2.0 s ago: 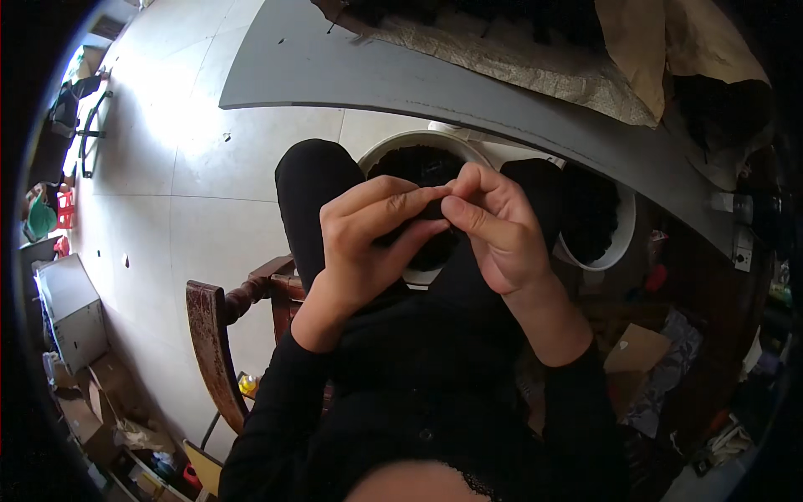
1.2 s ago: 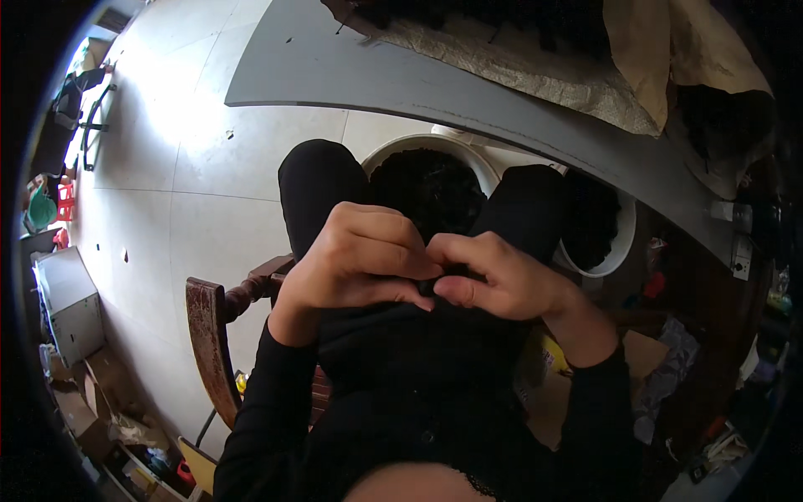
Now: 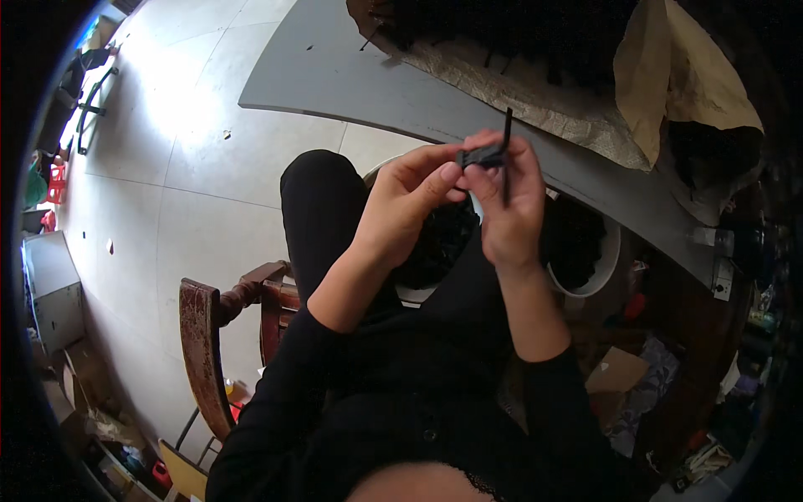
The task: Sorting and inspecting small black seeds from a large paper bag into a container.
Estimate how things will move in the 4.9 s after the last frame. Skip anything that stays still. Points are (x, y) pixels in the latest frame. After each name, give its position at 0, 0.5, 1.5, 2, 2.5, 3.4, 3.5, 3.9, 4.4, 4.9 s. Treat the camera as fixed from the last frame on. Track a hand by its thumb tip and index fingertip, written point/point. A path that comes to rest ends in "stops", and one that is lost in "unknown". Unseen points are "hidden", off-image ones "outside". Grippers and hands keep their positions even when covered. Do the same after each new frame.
small black plastic part: (481, 158) (457, 233) (452, 258) (422, 266) (346, 245) (376, 220) (379, 222) hidden hidden hidden
small black plastic part: hidden hidden hidden hidden hidden (454, 218) (457, 221) (447, 222) (457, 240) (443, 280)
left hand: (456, 170)/(467, 153) (443, 245)/(448, 211) (450, 279)/(444, 245) (422, 283)/(420, 252) (343, 213)/(358, 229) (431, 228)/(424, 207) (431, 229)/(425, 207) (437, 238)/(440, 214) (446, 259)/(448, 225) (443, 306)/(436, 265)
right hand: (480, 165)/(485, 136) (494, 253)/(471, 220) (471, 247)/(448, 241) (430, 270)/(426, 267) (394, 58)/(406, 40) (526, 233)/(461, 192) (522, 233)/(460, 194) (464, 223)/(461, 217) (477, 214)/(440, 226) (468, 266)/(440, 276)

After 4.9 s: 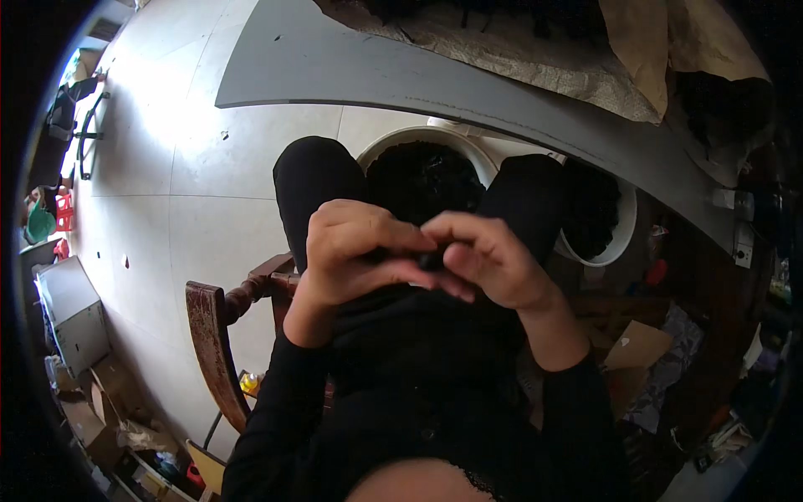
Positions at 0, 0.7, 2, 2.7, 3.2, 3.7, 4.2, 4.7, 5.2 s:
small black plastic part: (430, 260) (361, 221) hidden hidden hidden hidden hidden hidden hidden
small black plastic part: hidden hidden (434, 210) (438, 236) (424, 314) (371, 232) hidden hidden hidden
small black plastic part: hidden hidden (377, 85) (377, 85) (377, 85) (374, 85) (408, 202) (415, 281) (417, 205)
left hand: (432, 288)/(420, 244) (330, 197)/(354, 199) (431, 224)/(426, 195) (436, 270)/(430, 229) (420, 334)/(422, 302) (358, 218)/(378, 214) (405, 215)/(399, 189) (411, 311)/(412, 271) (403, 219)/(405, 186)
right hand: (453, 243)/(429, 255) (380, 34)/(392, 12) (448, 209)/(448, 198) (494, 212)/(441, 226) (431, 320)/(428, 316) (356, 104)/(371, 88) (444, 183)/(428, 199) (419, 292)/(407, 281) (456, 231)/(487, 164)

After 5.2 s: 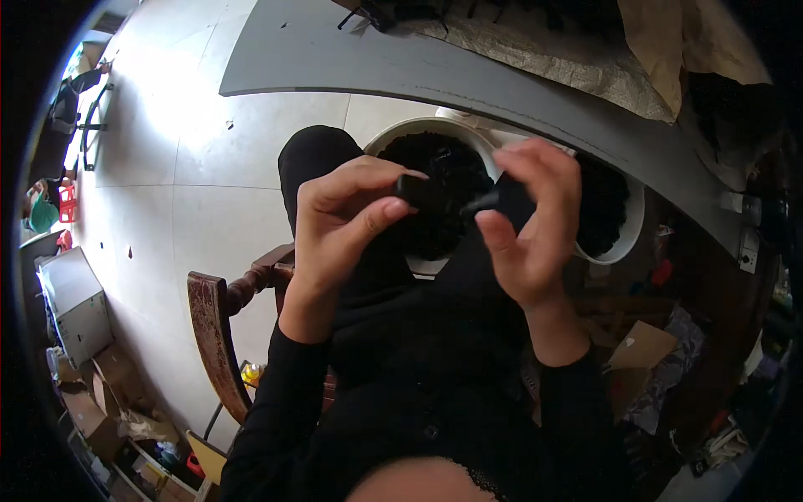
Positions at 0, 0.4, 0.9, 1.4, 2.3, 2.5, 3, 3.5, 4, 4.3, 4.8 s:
small black plastic part: (427, 196) (442, 209) (348, 179) hidden hidden hidden hidden hidden hidden hidden hidden
small black plastic part: hidden hidden hidden (421, 164) (434, 203) (444, 200) (446, 233) (436, 270) (363, 218) (341, 223) hidden
small black plastic part: (376, 15) (376, 15) (376, 15) (376, 15) (376, 15) (376, 15) (376, 15) (376, 15) (376, 15) (378, 21) (420, 149)
left hand: (411, 210)/(413, 176) (435, 228)/(439, 192) (331, 165)/(351, 162) (403, 177)/(402, 129) (432, 216)/(429, 196) (436, 225)/(435, 192) (445, 244)/(434, 218) (432, 286)/(429, 249) (322, 213)/(348, 195) (314, 196)/(348, 194) (417, 174)/(405, 142)
right hand: (466, 223)/(499, 155) (460, 212)/(455, 204) (427, 31)/(421, 9) (434, 178)/(425, 153) (446, 203)/(448, 197) (463, 197)/(455, 189) (470, 204)/(440, 213) (458, 269)/(415, 279) (390, 96)/(392, 93) (381, 26)/(392, 15) (439, 141)/(439, 121)

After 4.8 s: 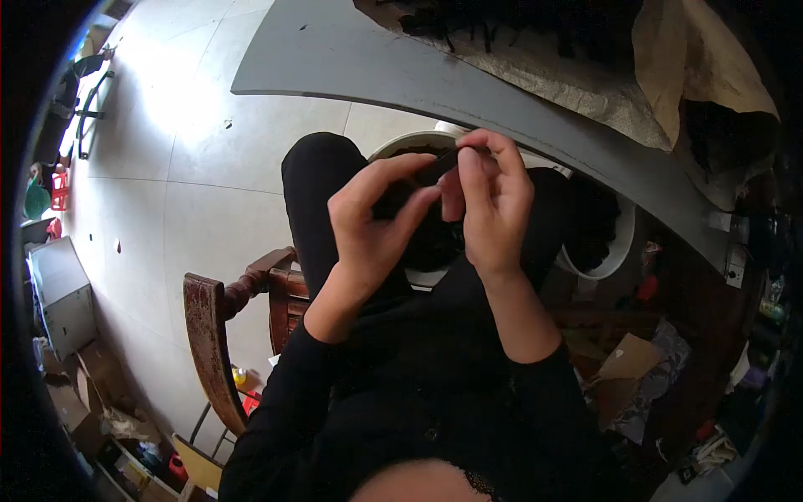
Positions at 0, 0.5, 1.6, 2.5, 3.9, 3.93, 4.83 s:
small black plastic part: (438, 167) (441, 202) (441, 296) (355, 183) hidden hidden hidden
small black plastic part: hidden hidden hidden (419, 114) (443, 238) (448, 243) (377, 224)
left hand: (432, 190)/(422, 158) (433, 212)/(439, 182) (440, 312)/(440, 278) (384, 153)/(394, 138) (430, 249)/(424, 223) (432, 251)/(428, 224) (354, 198)/(373, 199)
right hand: (456, 160)/(456, 141) (449, 205)/(448, 187) (452, 300)/(434, 300) (447, 117)/(449, 107) (478, 263)/(495, 197) (478, 266)/(486, 202) (437, 53)/(433, 36)

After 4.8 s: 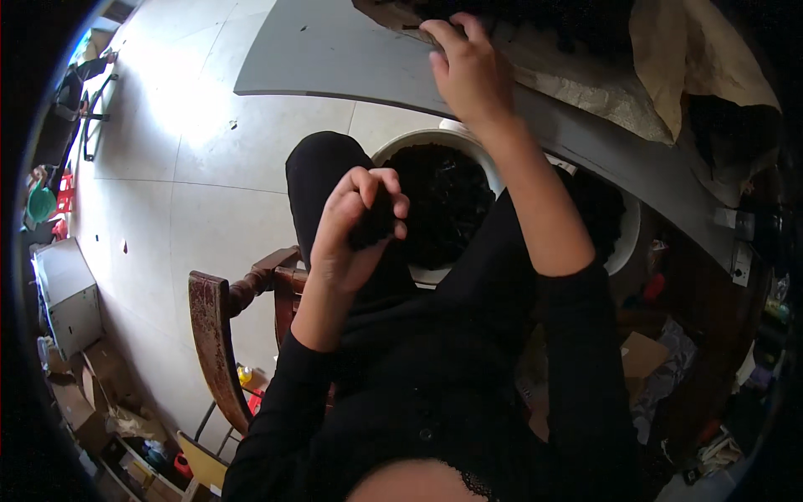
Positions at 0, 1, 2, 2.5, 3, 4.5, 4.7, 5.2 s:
small black plastic part: (375, 220) (369, 188) hidden hidden hidden hidden hidden hidden
small black plastic part: hidden (429, 158) (436, 228) (440, 225) (428, 225) hidden hidden hidden
left hand: (351, 194)/(371, 195) (423, 190)/(426, 127) (432, 253)/(434, 209) (435, 241)/(433, 215) (430, 241)/(427, 214) (411, 185)/(415, 158) (391, 172)/(397, 147) (434, 220)/(425, 191)
right hand: (434, 50)/(429, 33) (436, 189)/(441, 185) (451, 241)/(438, 215) (457, 222)/(460, 213) (448, 218)/(451, 216) (475, 43)/(482, 15) (493, 47)/(500, 16) (491, 203)/(439, 174)

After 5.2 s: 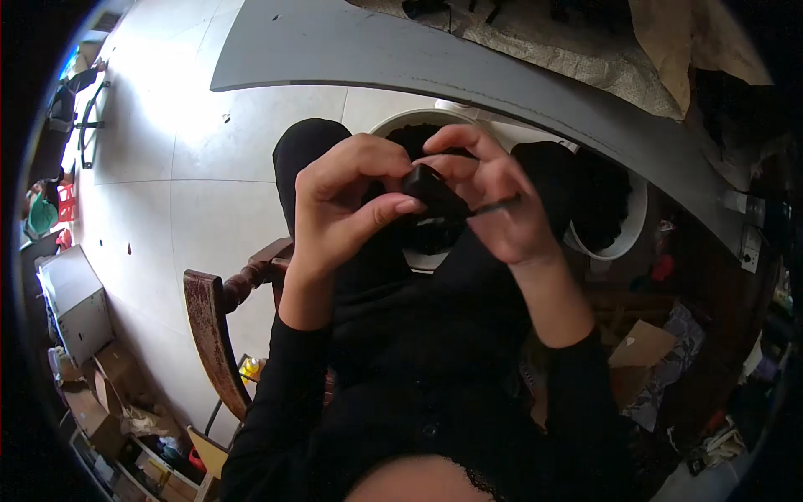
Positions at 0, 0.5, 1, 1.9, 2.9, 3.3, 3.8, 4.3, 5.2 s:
small black plastic part: (434, 193) (434, 208) (436, 211) (447, 233) (372, 230) (310, 198) hidden hidden hidden
small black plastic part: (424, 8) (424, 8) (424, 8) (424, 8) (424, 8) (415, 28) (410, 195) (434, 214) (432, 292)
left hand: (416, 208)/(405, 176) (413, 220)/(401, 191) (428, 220)/(430, 195) (436, 266)/(421, 230) (378, 244)/(370, 215) (292, 168)/(326, 166) (412, 206)/(415, 175) (427, 214)/(442, 178) (422, 301)/(431, 266)
right hand: (477, 188)/(422, 157) (512, 241)/(446, 191) (455, 206)/(451, 198) (470, 226)/(440, 225) (384, 239)/(398, 232) (433, 42)/(422, 19) (471, 232)/(433, 157) (448, 205)/(443, 191) (436, 293)/(425, 284)

